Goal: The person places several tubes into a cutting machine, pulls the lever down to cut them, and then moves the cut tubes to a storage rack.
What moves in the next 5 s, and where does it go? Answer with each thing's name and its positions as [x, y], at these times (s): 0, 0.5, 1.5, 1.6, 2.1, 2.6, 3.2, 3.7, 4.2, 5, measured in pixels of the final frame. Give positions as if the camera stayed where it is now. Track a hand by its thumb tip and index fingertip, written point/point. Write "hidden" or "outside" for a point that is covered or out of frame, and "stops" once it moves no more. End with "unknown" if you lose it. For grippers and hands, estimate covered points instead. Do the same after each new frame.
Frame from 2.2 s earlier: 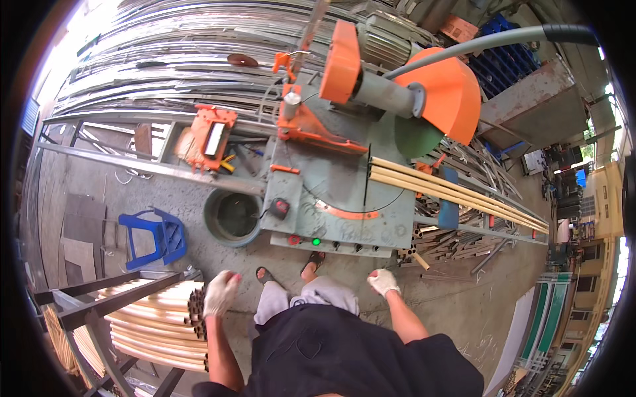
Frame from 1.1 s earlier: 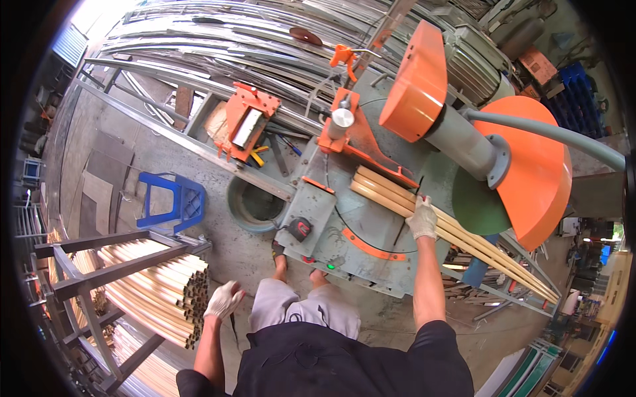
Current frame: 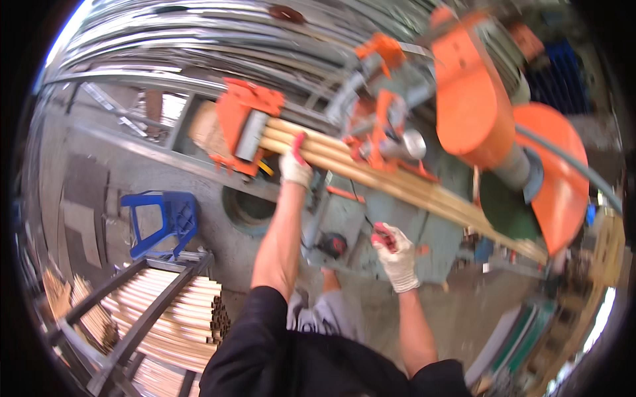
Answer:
bundle of long beige tubes: [402, 186] [404, 176] [490, 238] stops
orange chop saw head with gray lever: [515, 154] [515, 154] [542, 163] [549, 170] [516, 284] [501, 270] [512, 275] [515, 282] [511, 283] [502, 273]
left hand: [300, 130]/[296, 128] [297, 121]/[292, 119] [240, 165]/[249, 160] [226, 191]/[230, 192] [438, 372]/[454, 361] outside/[454, 386] outside/[448, 386] outside/[443, 383] outside/[437, 381] [417, 388]/[426, 377]
right hand: [375, 238]/[380, 223] [370, 274]/[375, 276] unknown

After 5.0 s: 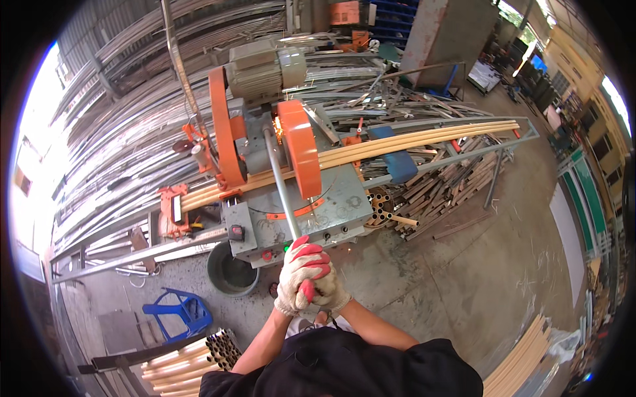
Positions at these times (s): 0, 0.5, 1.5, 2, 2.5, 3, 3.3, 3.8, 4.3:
orange chop saw head with gray lever: [270, 149] [259, 149] [258, 99] stops
bundle of short cut beige tubes: hidden hidden [245, 190] [241, 196] [245, 197] [207, 256] [209, 314] [226, 294] [232, 299]
left hand: [318, 283]/[327, 270] [319, 290]/[326, 274] [213, 203]/[215, 190] [214, 207]/[216, 195] [218, 206]/[218, 200] [180, 288]/[178, 278] [201, 348]/[195, 342] [229, 297]/[229, 298] [234, 312]/[231, 311]
right hand: [304, 295]/[297, 282] [311, 296]/[307, 283] [306, 33]/[315, 29] [318, 256]/[328, 259] [327, 269]/[334, 272] [342, 276]/[350, 277] [323, 257]/[330, 258] [356, 270]/[361, 271] [371, 258]/[375, 258]

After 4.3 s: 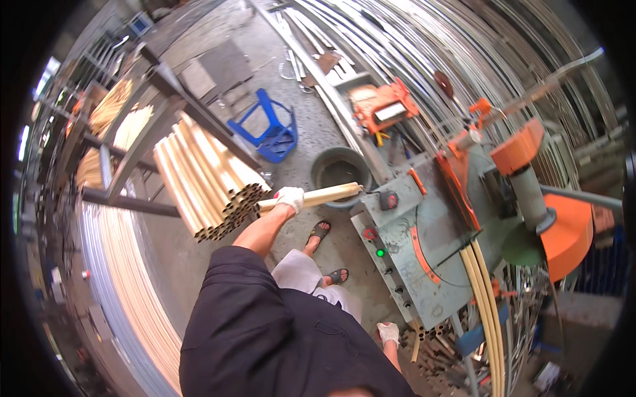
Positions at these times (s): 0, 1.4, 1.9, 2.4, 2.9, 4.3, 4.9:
bundle of long beige tubes: [487, 308] [487, 308] [487, 308] [499, 325] [488, 320] [451, 241] [454, 255]
bundle of short cut beige tubes: [310, 198] [179, 197] hidden hidden hidden hidden hidden
left hand: [296, 203]/[295, 199] [188, 207]/[181, 221] [276, 200]/[276, 199] [453, 271]/[469, 265] [453, 253]/[463, 249] [394, 145]/[405, 139] [392, 139]/[405, 135]
right hand: [379, 325]/[379, 328] [366, 279]/[367, 282] [363, 321]/[361, 324] [328, 355]/[323, 357] [355, 350]/[352, 350] [377, 283]/[379, 290] [397, 288]/[396, 294]

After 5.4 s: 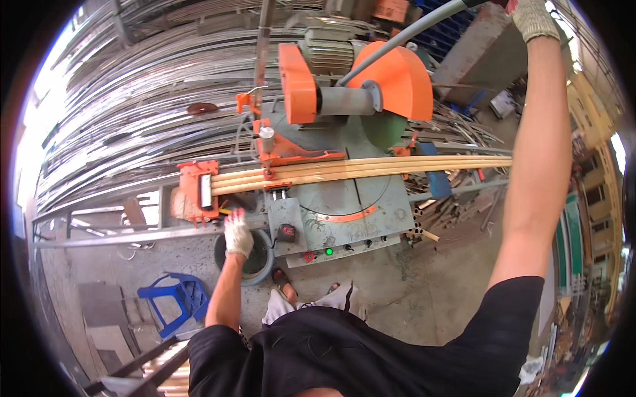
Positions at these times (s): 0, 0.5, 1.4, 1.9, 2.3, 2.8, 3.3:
orange chop saw head with gray lever: [353, 93] [374, 140] [379, 158] [385, 161] [389, 161] [390, 163] [393, 164]
left hand: [246, 228]/[242, 209] [303, 272]/[297, 256] [433, 304]/[431, 288] [430, 303]/[427, 288] [428, 304]/[427, 292] [425, 311]/[424, 295] [420, 315]/[419, 298]

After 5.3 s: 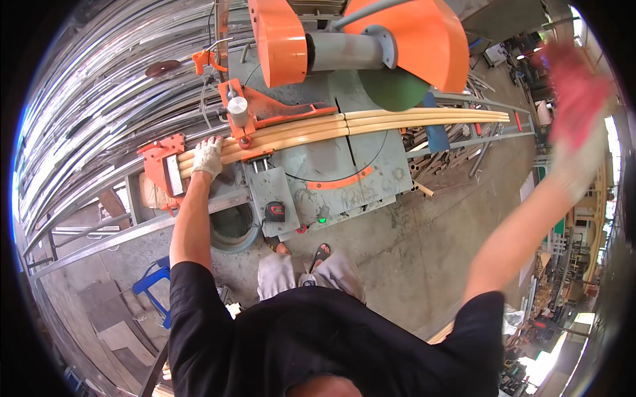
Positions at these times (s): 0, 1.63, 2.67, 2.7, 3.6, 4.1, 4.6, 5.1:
bundle of short cut beige tubes: [263, 142] [213, 282] [243, 247] [245, 251] [260, 387] [239, 382] [232, 386] hidden
left hand: [217, 160]/[220, 137] [195, 328]/[189, 321] [249, 257]/[243, 256] [250, 261]/[243, 260] [274, 370]/[272, 375] [247, 361]/[251, 373] [242, 356]/[233, 371] [289, 249]/[284, 245]

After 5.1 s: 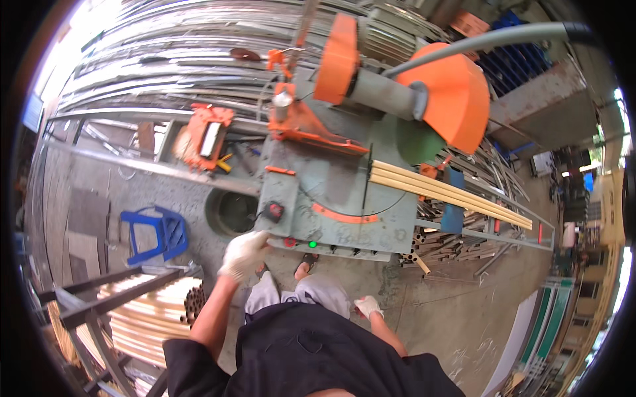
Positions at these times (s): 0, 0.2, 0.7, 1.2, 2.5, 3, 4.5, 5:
bundle of long beige tubes: [452, 195] [452, 195] [435, 185] [373, 164] [333, 145] [309, 139] [409, 229] [409, 229]
orange chop saw head with gray lever: [396, 89] [396, 89] [396, 89] [396, 89] [396, 89] [396, 89] [393, 94] [405, 177]
left hand: [267, 248]/[265, 242] [371, 215]/[375, 208] [372, 181]/[377, 170] [296, 163]/[301, 154] [237, 152]/[244, 140] [266, 141]/[259, 138] [234, 227]/[232, 216] [388, 338]/[412, 301]
right hand: [355, 302]/[357, 306] [370, 309]/[371, 312] [367, 319]/[367, 321] [339, 292]/[340, 293] [333, 261]/[338, 253] [337, 260]/[345, 258] unknown

